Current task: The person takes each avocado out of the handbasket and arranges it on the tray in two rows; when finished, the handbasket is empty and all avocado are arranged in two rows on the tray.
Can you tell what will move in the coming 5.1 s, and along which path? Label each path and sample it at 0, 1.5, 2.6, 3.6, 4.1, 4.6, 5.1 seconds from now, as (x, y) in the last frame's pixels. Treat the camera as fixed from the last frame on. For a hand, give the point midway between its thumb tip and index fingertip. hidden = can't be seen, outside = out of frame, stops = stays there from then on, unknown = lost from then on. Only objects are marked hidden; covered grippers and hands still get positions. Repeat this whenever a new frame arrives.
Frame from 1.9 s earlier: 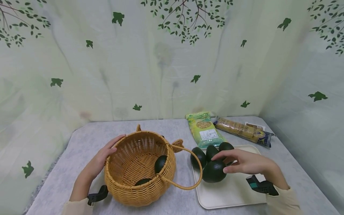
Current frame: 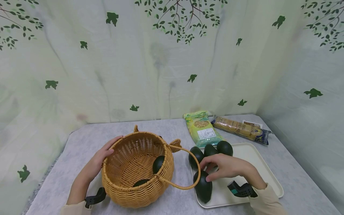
dark green avocado: (203, 187) (202, 196) stops
dark green avocado: (159, 164) (159, 164) (159, 164) (159, 164) (158, 167) (151, 171) (151, 172)
right hand: (198, 174) (174, 146) (140, 154) (126, 163) (132, 164) stops

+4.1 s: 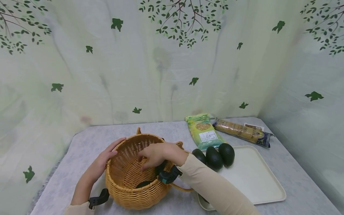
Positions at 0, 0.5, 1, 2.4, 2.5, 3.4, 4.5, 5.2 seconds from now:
dark green avocado: (160, 168) (154, 172) (154, 173) (149, 172) (148, 172) (146, 171) (145, 169) (138, 164)

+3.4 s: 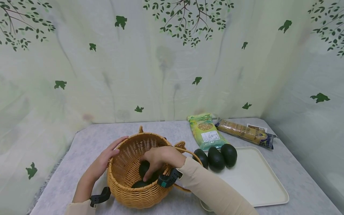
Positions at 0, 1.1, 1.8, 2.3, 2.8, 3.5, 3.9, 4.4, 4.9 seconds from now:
dark green avocado: (148, 170) (147, 168) (140, 163) (138, 157) (138, 158) (141, 158) (144, 158) (153, 158) (163, 160)
right hand: (137, 171) (136, 167) (131, 161) (128, 154) (128, 158) (131, 158) (134, 159) (144, 158) (155, 159)

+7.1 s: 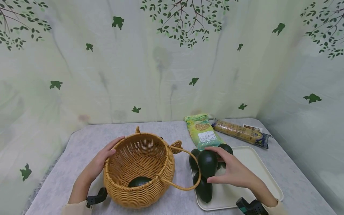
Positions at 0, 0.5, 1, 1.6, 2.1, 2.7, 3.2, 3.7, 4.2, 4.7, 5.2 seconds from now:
dark green avocado: (207, 164) (217, 168) (223, 174) (225, 177) (223, 179) stops
right hand: (200, 162) (210, 167) (212, 174) (212, 179) (212, 181) (212, 180) (213, 178) (211, 168) (205, 160) (193, 155) (181, 146)

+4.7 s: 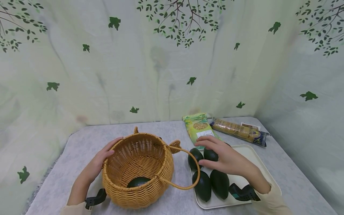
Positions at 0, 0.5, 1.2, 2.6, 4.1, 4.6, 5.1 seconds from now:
right hand: (192, 154) (179, 146) (163, 147) (137, 154) (124, 170) (127, 184) (130, 182)

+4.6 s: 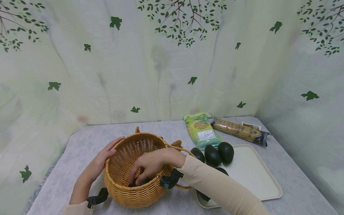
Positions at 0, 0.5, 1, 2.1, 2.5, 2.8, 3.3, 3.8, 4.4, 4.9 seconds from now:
dark green avocado: (140, 182) (140, 180) (143, 175) (144, 171) stops
right hand: (129, 184) (131, 181) (134, 167) (133, 168) (135, 171) (135, 171) (134, 169) stops

